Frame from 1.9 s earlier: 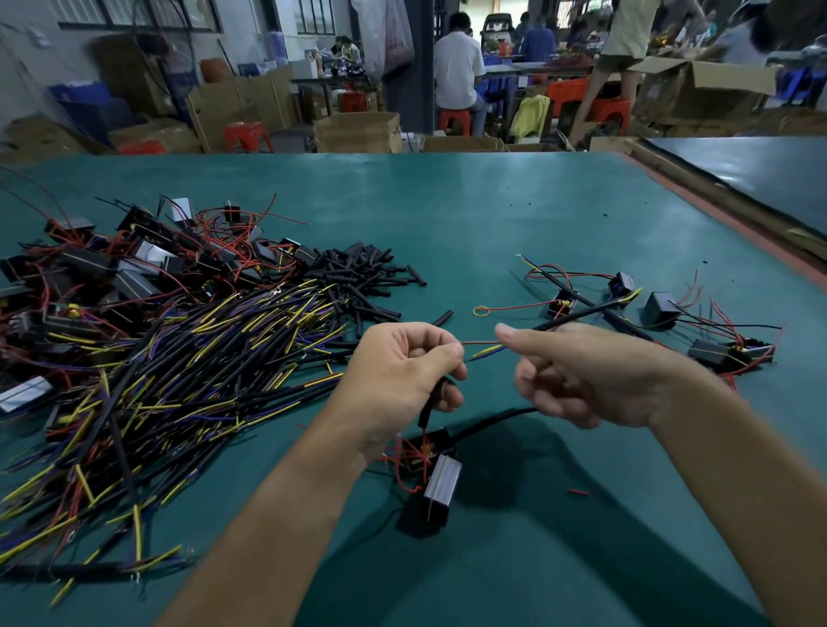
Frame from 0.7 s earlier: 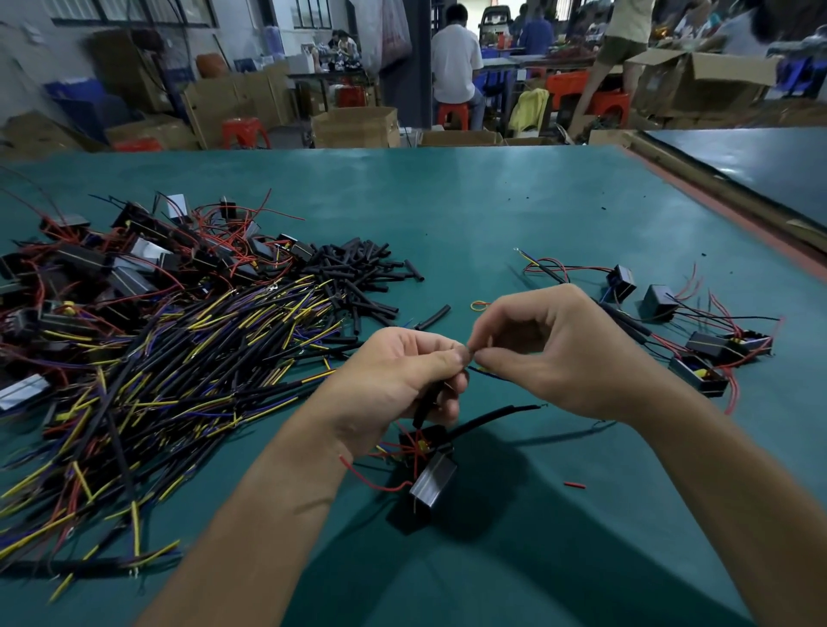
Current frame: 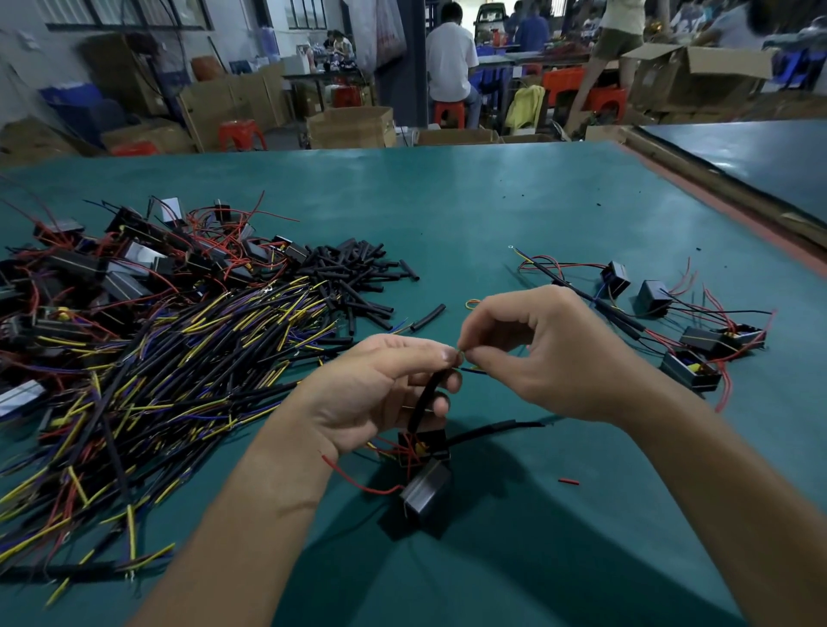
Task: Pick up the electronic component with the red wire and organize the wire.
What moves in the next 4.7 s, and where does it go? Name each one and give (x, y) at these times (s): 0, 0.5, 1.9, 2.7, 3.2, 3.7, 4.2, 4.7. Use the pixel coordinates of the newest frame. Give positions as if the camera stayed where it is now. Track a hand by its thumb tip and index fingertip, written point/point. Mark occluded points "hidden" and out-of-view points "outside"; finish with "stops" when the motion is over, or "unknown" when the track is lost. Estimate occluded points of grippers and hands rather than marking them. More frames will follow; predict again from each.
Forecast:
left hand: (460, 365)/(463, 367) (465, 367)/(458, 361) (468, 355)/(463, 366) (453, 361)/(462, 366) (440, 341)/(445, 352) (468, 358)/(461, 364) (469, 371)/(462, 374) (472, 366)/(462, 372)
right hand: (474, 349)/(465, 356) (474, 349)/(468, 356) (474, 353)/(467, 359) (474, 355)/(471, 361) (473, 361)/(474, 364) (487, 336)/(476, 350) (476, 335)/(462, 345) (476, 307)/(485, 315)

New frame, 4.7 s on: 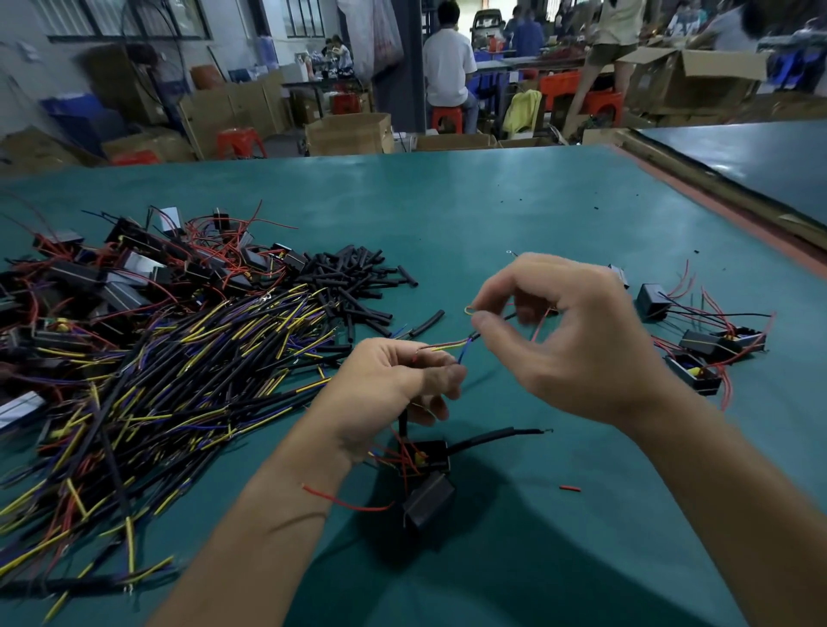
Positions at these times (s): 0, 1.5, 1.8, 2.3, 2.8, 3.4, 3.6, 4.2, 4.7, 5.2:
electronic component with red wires and black sleeved cable: (428, 478) (423, 470) (423, 467) (424, 466) (427, 466) (427, 465) (428, 462) (428, 458) (433, 463) (435, 464)
left hand: (471, 374)/(461, 381) (442, 335)/(447, 330) (445, 338)/(450, 329) (452, 341)/(456, 332) (448, 346)/(453, 347) (451, 345)/(456, 342) (451, 344)/(458, 338) (436, 325)/(428, 351) (438, 331)/(446, 351) (451, 337)/(453, 351)
right hand: (474, 315)/(483, 324) (454, 362)/(455, 366) (451, 354)/(453, 361) (442, 347)/(456, 362) (442, 348)/(448, 360) (441, 351)/(444, 359) (440, 350)/(448, 358) (434, 338)/(442, 353) (450, 343)/(453, 353) (456, 349)/(459, 355)

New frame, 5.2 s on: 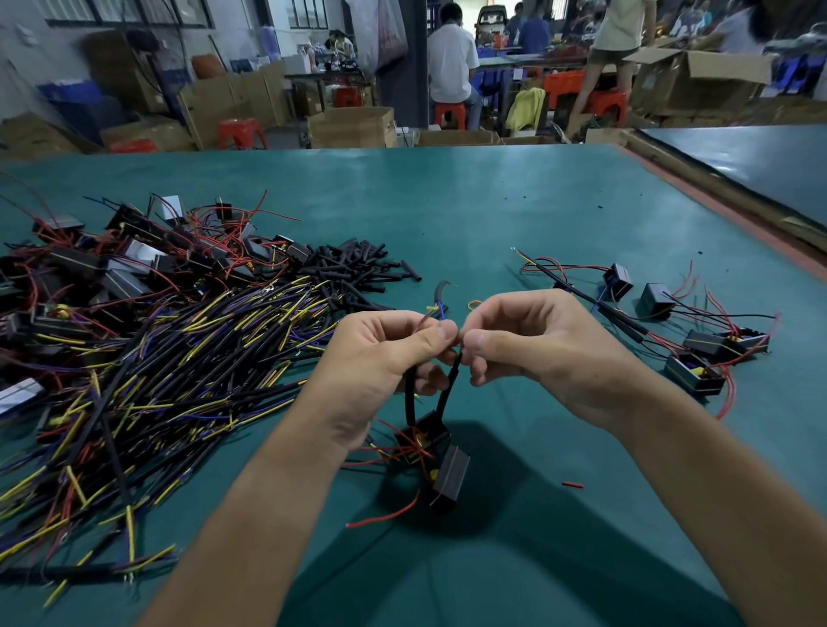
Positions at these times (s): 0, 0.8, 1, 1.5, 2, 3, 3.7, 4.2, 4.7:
left hand: (457, 330)/(459, 345) (454, 336)/(458, 340) (453, 334)/(451, 337) (436, 314)/(446, 332) (440, 331)/(443, 326) (449, 329)/(447, 332) (443, 330)/(443, 335) (439, 330)/(446, 340) (434, 324)/(441, 337)
right hand: (463, 342)/(466, 348) (445, 343)/(448, 356) (440, 335)/(453, 358) (441, 340)/(447, 353) (441, 338)/(436, 341) (442, 336)/(445, 350) (431, 340)/(449, 361) (446, 344)/(452, 357) (445, 331)/(445, 348)

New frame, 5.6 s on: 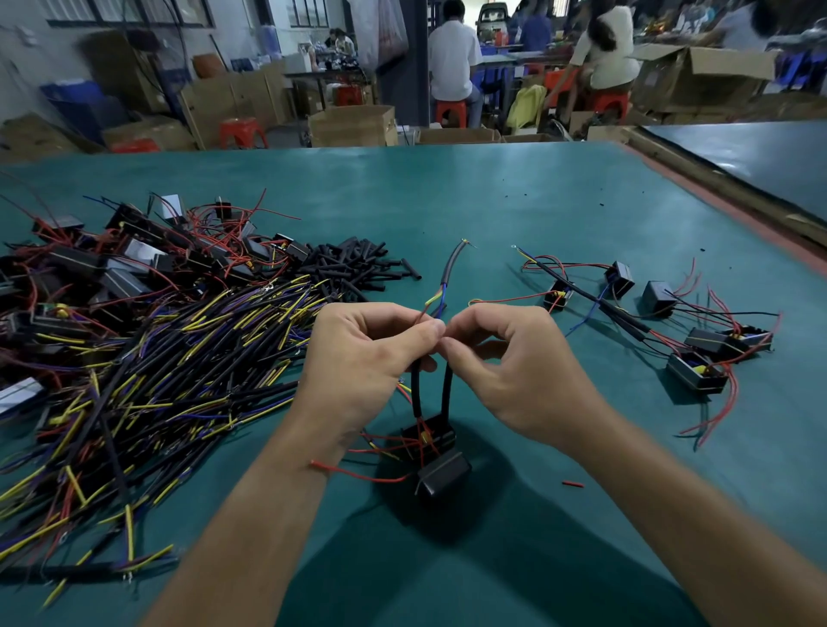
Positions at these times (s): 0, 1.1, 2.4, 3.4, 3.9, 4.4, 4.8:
electronic component with red wires and black sleeved cable: (437, 456) (446, 465) (459, 468) (456, 447) (458, 452) (464, 453) (474, 416)
left hand: (438, 326)/(446, 332) (443, 338)/(449, 328) (441, 341)/(444, 368) (455, 340)/(462, 325) (457, 335)/(459, 337) (483, 354)/(487, 357) (477, 373)/(480, 349)
right hand: (440, 339)/(437, 350) (440, 340)/(442, 340) (445, 353)/(453, 367) (452, 328)/(452, 352) (459, 340)/(455, 346) (476, 298)/(467, 305) (513, 263)/(510, 268)

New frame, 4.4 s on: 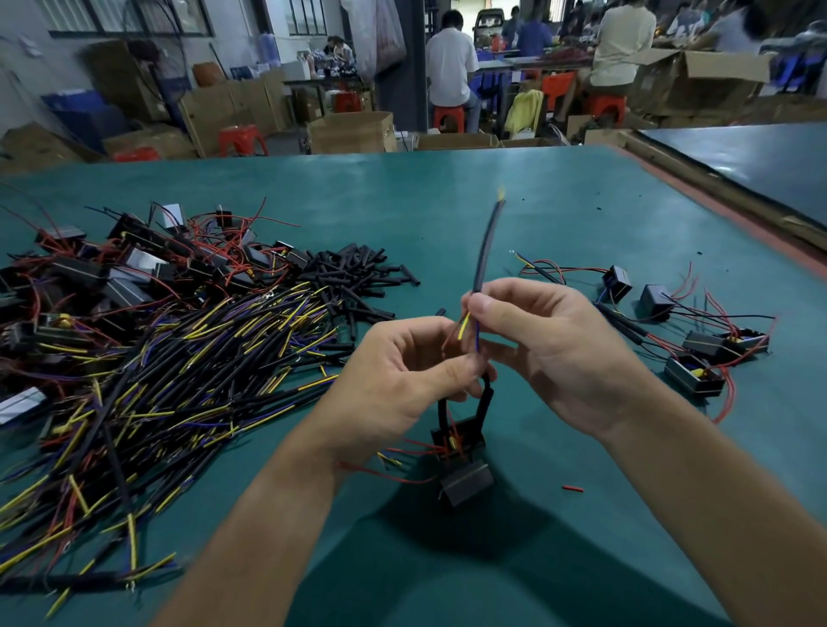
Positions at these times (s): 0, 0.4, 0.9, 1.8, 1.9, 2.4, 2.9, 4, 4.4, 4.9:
electronic component with red wires and black sleeved cable: (463, 460) (473, 423) (473, 414) (471, 415) (472, 416) (476, 435) (474, 430) (490, 438) (497, 444) (497, 443)
left hand: (481, 362)/(484, 364) (475, 380)/(478, 357) (470, 378)/(474, 376) (474, 352)/(491, 346) (471, 346)/(491, 338) (478, 338)/(487, 350) (455, 322)/(463, 318) (427, 293)/(435, 319) (435, 296)/(453, 317) (431, 298)/(460, 303)
right hand: (472, 307)/(464, 313) (508, 271)/(507, 277) (484, 297)/(466, 282) (488, 285)/(493, 305) (483, 286)/(489, 300) (492, 271)/(481, 293) (497, 351)/(459, 351) (447, 349)/(442, 371) (446, 332)/(451, 341) (444, 322)/(459, 338)

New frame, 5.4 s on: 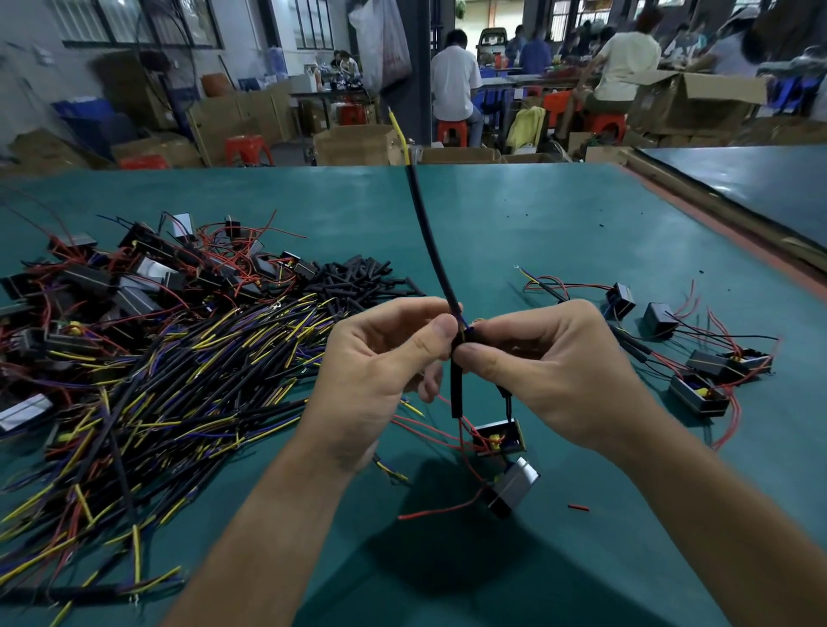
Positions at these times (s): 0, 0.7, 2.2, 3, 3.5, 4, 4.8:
electronic component with red wires and black sleeved cable: (505, 462) (627, 385) (659, 390) stops
electronic component with red wires: hidden hidden hidden hidden (193, 267) (344, 188) (494, 384)
left hand: (451, 325)/(466, 318) (411, 330)/(413, 322) (312, 371)/(325, 348) (234, 288)/(219, 232) (208, 274)/(218, 269) (311, 171)/(302, 120) (471, 404)/(467, 384)
right hand: (451, 355)/(445, 352) (601, 304)/(617, 307) (371, 491)/(357, 448) (402, 437)/(393, 401) (404, 430)/(394, 410) (440, 367)/(431, 352) (485, 344)/(478, 366)

